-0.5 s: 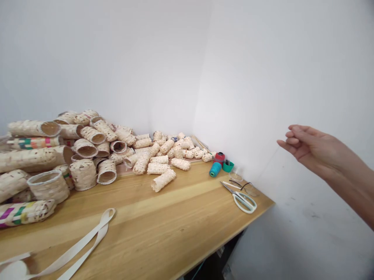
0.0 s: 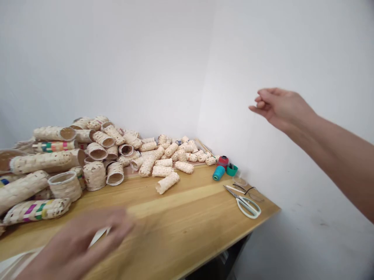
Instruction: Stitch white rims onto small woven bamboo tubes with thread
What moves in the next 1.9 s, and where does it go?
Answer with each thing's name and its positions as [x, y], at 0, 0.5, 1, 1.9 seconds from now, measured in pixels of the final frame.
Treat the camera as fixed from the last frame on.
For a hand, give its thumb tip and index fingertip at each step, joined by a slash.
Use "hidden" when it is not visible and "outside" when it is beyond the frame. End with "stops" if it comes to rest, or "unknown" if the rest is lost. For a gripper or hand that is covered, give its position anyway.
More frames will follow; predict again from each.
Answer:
sewing needle with thin thread: [255, 103] [226, 130] [198, 207] [176, 208]
right hand: [261, 92]/[262, 93] [225, 131]/[224, 132] [207, 202]/[201, 200] [183, 207]/[181, 213]

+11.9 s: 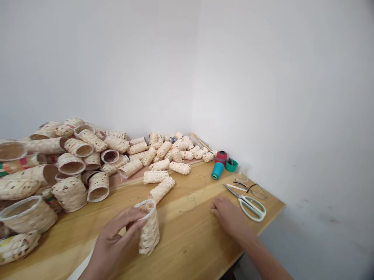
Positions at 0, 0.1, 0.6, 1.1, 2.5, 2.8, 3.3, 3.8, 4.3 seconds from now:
sewing needle with thin thread: [202, 202] [201, 201] [177, 217] [159, 229] [159, 233] [160, 232] [162, 233] [164, 232] [161, 222]
woven bamboo tube with white rim: [148, 227] [146, 226] [154, 232] [150, 240] [147, 225] [147, 225] [151, 225] [154, 226] [151, 228]
left hand: [145, 220]/[148, 222] [143, 219]/[146, 220] [142, 221]/[148, 219] [148, 224]/[150, 229] [150, 233]/[155, 236] [152, 233]/[157, 238] [155, 237]/[161, 237] [158, 242]/[164, 243] [158, 244]/[165, 244]
right hand: [215, 208]/[213, 212] [214, 210]/[210, 213] [183, 227]/[176, 225] [168, 227]/[160, 234] [165, 235]/[160, 241] [165, 234]/[161, 241] [165, 232]/[161, 243] [167, 233]/[162, 228] [164, 224]/[163, 236]

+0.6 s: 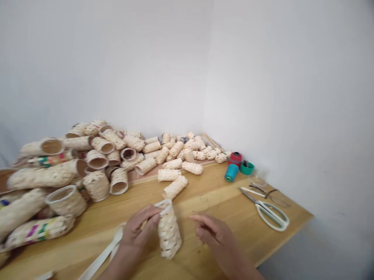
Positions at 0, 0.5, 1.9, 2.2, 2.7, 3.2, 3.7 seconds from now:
sewing needle with thin thread: [190, 217] [174, 227] [174, 231] [174, 230] [176, 232] [178, 231] [176, 221]
woven bamboo tube with white rim: [168, 229] [165, 237] [162, 222] [163, 222] [166, 222] [168, 223] [166, 226]
left hand: [158, 218]/[163, 216] [164, 221]/[165, 226] [166, 230]/[170, 234] [167, 230]/[172, 235] [169, 235]/[176, 235] [173, 240]/[178, 241] [173, 241]/[180, 243]
right hand: [197, 228]/[189, 225] [182, 226]/[175, 232] [179, 234]/[175, 239] [179, 233]/[175, 239] [179, 231]/[175, 240] [181, 232]/[176, 226] [178, 222]/[177, 234]

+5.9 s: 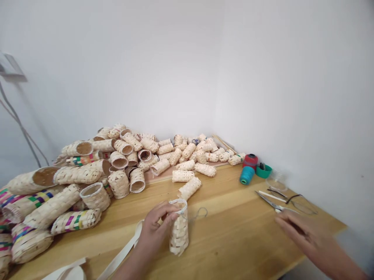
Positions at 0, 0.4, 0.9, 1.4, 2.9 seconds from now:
sewing needle with thin thread: [275, 217] [226, 191] [197, 230] [204, 233] [194, 181]
woven bamboo tube with white rim: [179, 227] [177, 233] [177, 229] [176, 230] [180, 236]
left hand: [177, 212]/[180, 216] [175, 209]/[179, 214] [175, 209]/[179, 214] [175, 209]/[178, 215] [181, 223]/[185, 233]
right hand: [272, 226]/[277, 232] [229, 191]/[225, 191] [199, 229]/[194, 238] [205, 249]/[205, 243] [195, 170]/[195, 177]

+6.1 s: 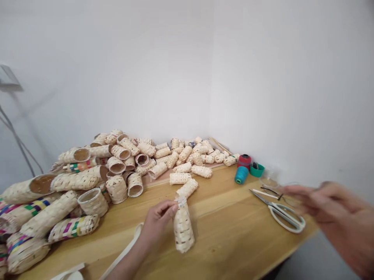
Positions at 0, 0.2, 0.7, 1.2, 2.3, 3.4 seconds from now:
sewing needle with thin thread: [283, 192] [227, 207] [187, 218] [186, 221] [189, 225] [190, 222]
woven bamboo tube with white rim: [183, 225] [185, 232] [183, 227] [183, 228] [178, 215] [180, 217]
left hand: [180, 206]/[180, 211] [177, 213]/[181, 213] [177, 216]/[181, 220] [179, 219]/[183, 223] [181, 226]/[187, 228] [183, 227]/[190, 227]
right hand: [284, 193]/[291, 208] [233, 200]/[237, 206] [189, 220]/[186, 224] [190, 222]/[187, 229] [195, 229]/[192, 237] [193, 224]/[189, 215]

